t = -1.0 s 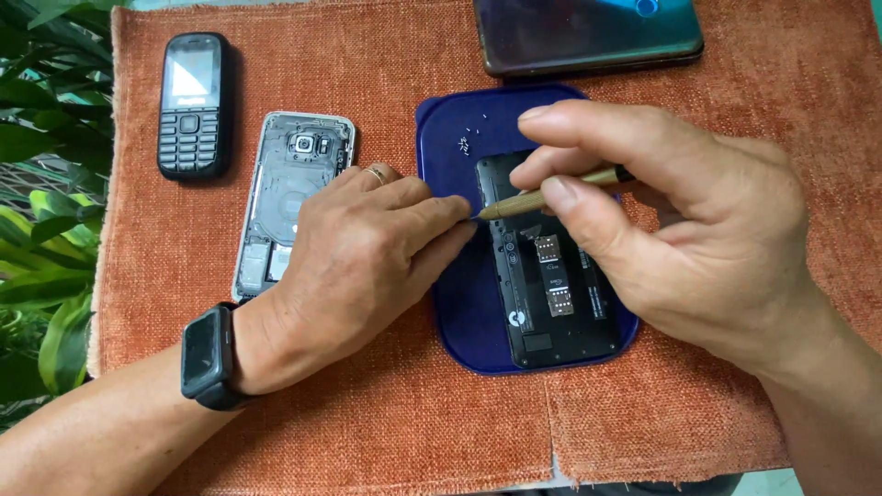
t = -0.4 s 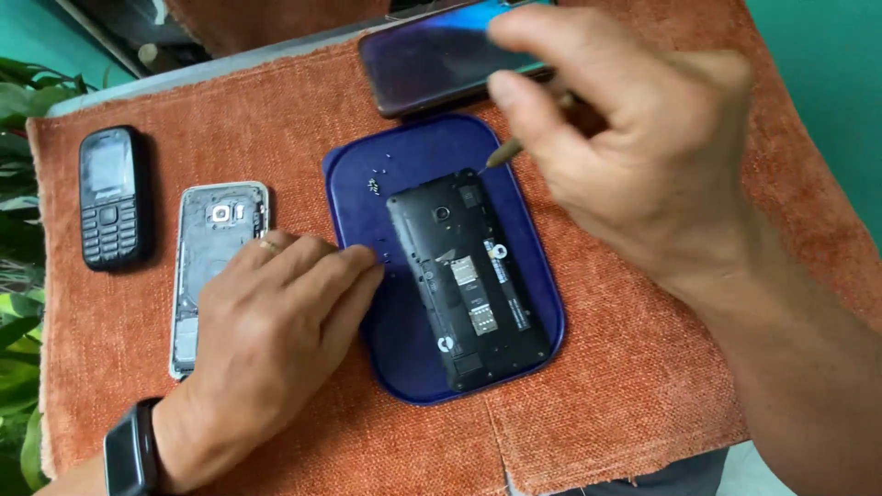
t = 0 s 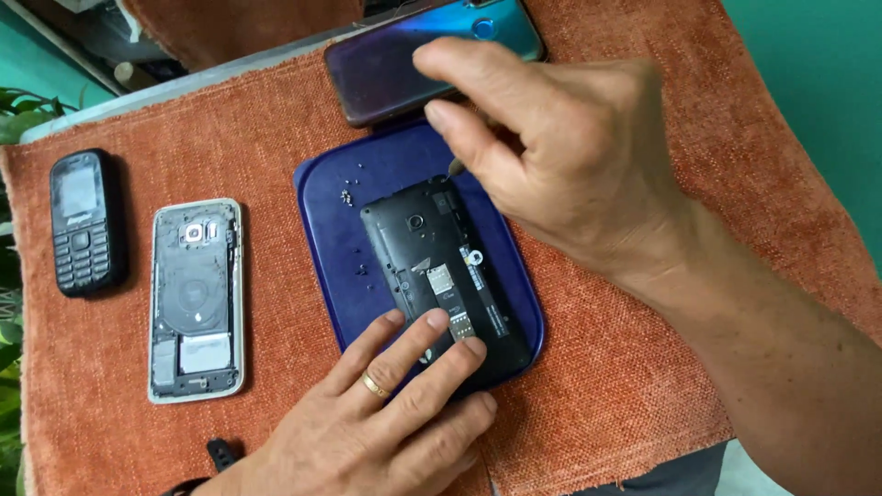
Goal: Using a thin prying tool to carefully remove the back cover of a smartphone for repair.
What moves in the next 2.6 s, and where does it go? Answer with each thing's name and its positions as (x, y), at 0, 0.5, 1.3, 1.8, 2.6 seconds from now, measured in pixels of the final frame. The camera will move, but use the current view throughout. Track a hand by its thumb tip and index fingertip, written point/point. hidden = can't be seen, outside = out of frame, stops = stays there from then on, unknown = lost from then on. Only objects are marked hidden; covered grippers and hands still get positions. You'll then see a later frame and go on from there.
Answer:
thin brass screwdriver tool: (456, 167) (445, 163) (433, 154) (439, 156) hidden
left hand: (472, 441)/(488, 405) (484, 441)/(487, 402) (446, 429)/(484, 397) (446, 428)/(484, 395) (459, 407)/(482, 394)
right hand: (436, 90)/(425, 56) (430, 91)/(411, 78) (422, 91)/(383, 67) (421, 90)/(379, 55) (444, 116)/(360, 72)

